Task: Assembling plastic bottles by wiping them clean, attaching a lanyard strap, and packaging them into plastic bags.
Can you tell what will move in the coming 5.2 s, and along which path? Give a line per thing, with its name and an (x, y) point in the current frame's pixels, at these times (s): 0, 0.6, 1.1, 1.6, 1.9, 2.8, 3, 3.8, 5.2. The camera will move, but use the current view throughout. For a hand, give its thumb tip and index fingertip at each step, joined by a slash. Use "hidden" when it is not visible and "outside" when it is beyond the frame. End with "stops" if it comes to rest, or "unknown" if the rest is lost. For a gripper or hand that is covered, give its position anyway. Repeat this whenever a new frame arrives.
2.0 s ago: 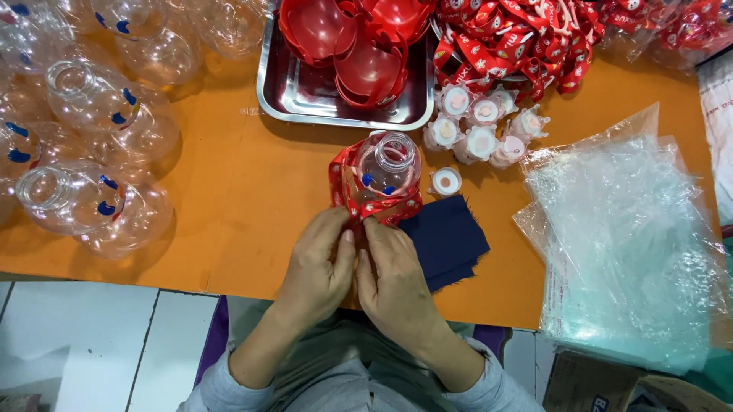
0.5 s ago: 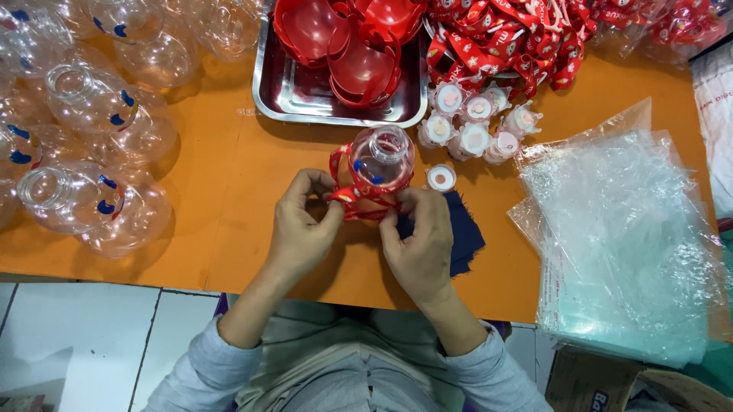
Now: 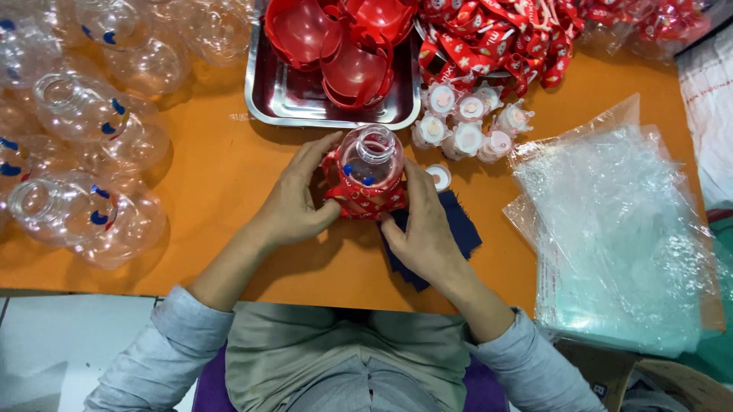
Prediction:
clear and white bottle cap: (438, 177) (438, 177) (438, 177) (440, 171) (439, 171) (441, 157) (411, 136) (369, 142) (365, 138)
left hand: (329, 203)/(343, 133) (342, 211)/(344, 135) (383, 209)/(338, 114) (378, 212)/(335, 114) (378, 212)/(335, 115) (374, 217)/(333, 121) (376, 219)/(333, 121) (374, 225)/(348, 134) (374, 224)/(348, 134)
right hand: (386, 214)/(396, 149) (390, 208)/(397, 147) (402, 200)/(418, 142) (430, 179)/(461, 161) (429, 182)/(453, 166) (431, 170)/(450, 130) (403, 164)/(422, 111) (356, 166)/(368, 128) (338, 170)/(374, 106)

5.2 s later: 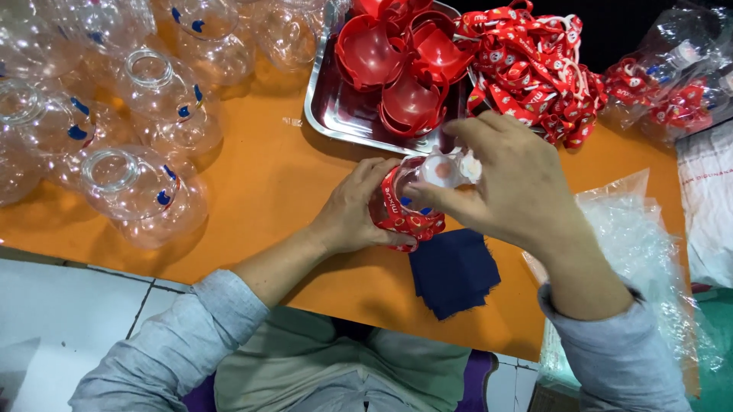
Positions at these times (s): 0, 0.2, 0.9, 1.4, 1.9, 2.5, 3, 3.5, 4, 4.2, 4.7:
clear and white bottle cap: (440, 172) (440, 176) (533, 136) (511, 175) (504, 180) stops
clear and white bottle cap: (483, 141) (483, 141) (483, 141) (483, 141) (483, 141) (483, 141) (483, 141) (483, 141) (478, 140) (478, 138) (498, 129)
right hand: (410, 196)/(449, 144) (435, 195)/(428, 157) (517, 149)/(526, 117) (511, 182)/(519, 157) (533, 172)/(546, 143) (558, 183)/(557, 164) (552, 171)/(562, 152) (525, 154)/(532, 139) (466, 149)/(495, 139) (471, 146)/(494, 147) (482, 131)/(503, 129)

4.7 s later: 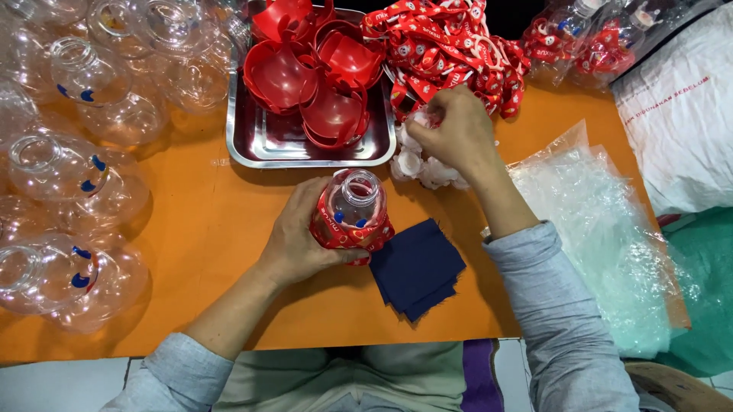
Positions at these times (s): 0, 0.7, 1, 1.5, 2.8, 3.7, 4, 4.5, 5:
clear and white bottle cap: (425, 119) (371, 177) (359, 185) (357, 188) (361, 191) (420, 131) (412, 133) stops
right hand: (410, 125)/(430, 117) (366, 196)/(358, 160) (353, 205)/(339, 176) (354, 218)/(334, 152) (356, 212)/(325, 168) (413, 142)/(417, 106) (407, 144)/(418, 111) (416, 174)/(415, 132) (483, 139)/(486, 122)

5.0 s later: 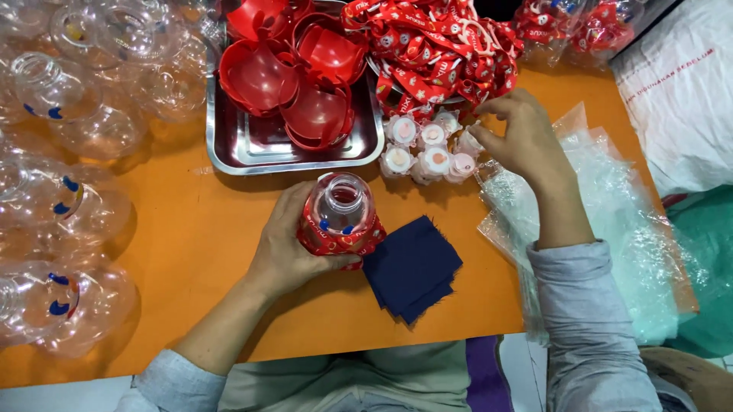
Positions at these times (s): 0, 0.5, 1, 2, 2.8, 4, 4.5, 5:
clear and white bottle cap: (433, 135) (433, 135) (435, 133) (367, 180) (333, 196) (343, 200) (334, 203) (335, 199)
right hand: (476, 132)/(478, 113) (474, 175)/(465, 143) (443, 130)/(447, 120) (370, 159)/(366, 164) (378, 217)/(304, 192) (325, 215)/(313, 198) (337, 217)/(305, 186) (332, 243)/(308, 157)

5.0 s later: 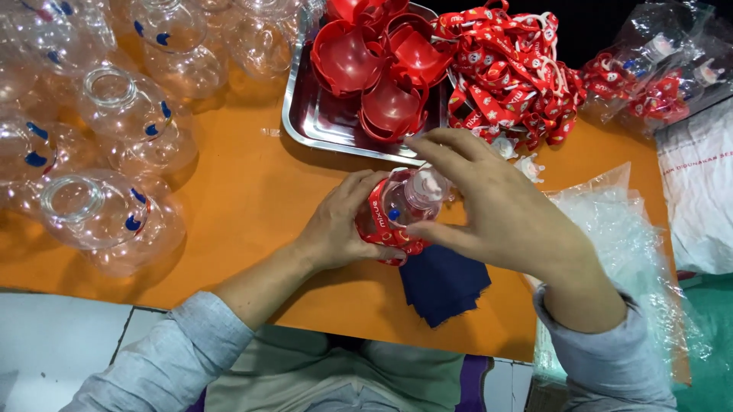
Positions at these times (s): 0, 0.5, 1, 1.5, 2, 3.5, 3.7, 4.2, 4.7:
left hand: (402, 262)/(392, 174) (403, 261)/(393, 175) (402, 263)/(393, 174) (401, 262)/(392, 174) (402, 255)/(393, 177) (405, 266)/(393, 170) (406, 263)/(393, 164) (376, 244)/(364, 160) (369, 219)/(363, 170)
right hand: (407, 228)/(408, 142) (400, 213)/(419, 136) (402, 206)/(429, 139) (408, 202)/(441, 130) (412, 240)/(430, 179) (434, 224)/(437, 182) (437, 219)/(441, 182) (495, 205)/(502, 194) (562, 272)/(610, 265)

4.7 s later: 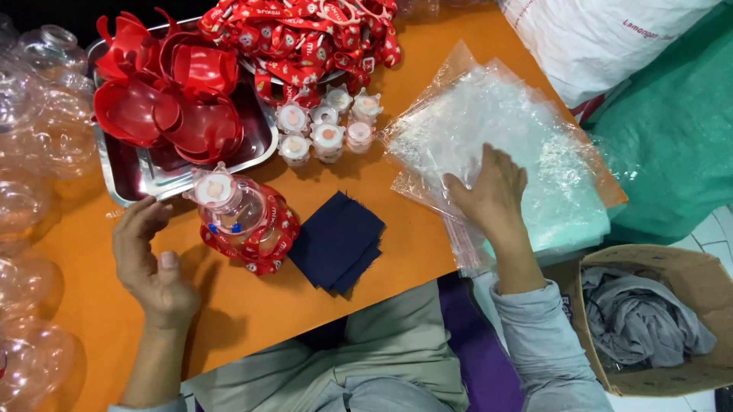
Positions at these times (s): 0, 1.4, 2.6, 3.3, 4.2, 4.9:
clear plastic bag: (493, 149) (501, 158) (607, 111) (407, 227) (280, 333) (193, 328)
left hand: (164, 254)/(160, 210) (229, 318)/(219, 300) (469, 178)/(422, 124) (307, 275)/(312, 266) (189, 344)/(219, 329) (33, 364)/(12, 350)
right hand: (448, 176)/(487, 144) (478, 178)/(481, 168) (600, 186)/(602, 165) (505, 201)/(493, 193) (347, 283)/(330, 270) (294, 289)/(282, 293)

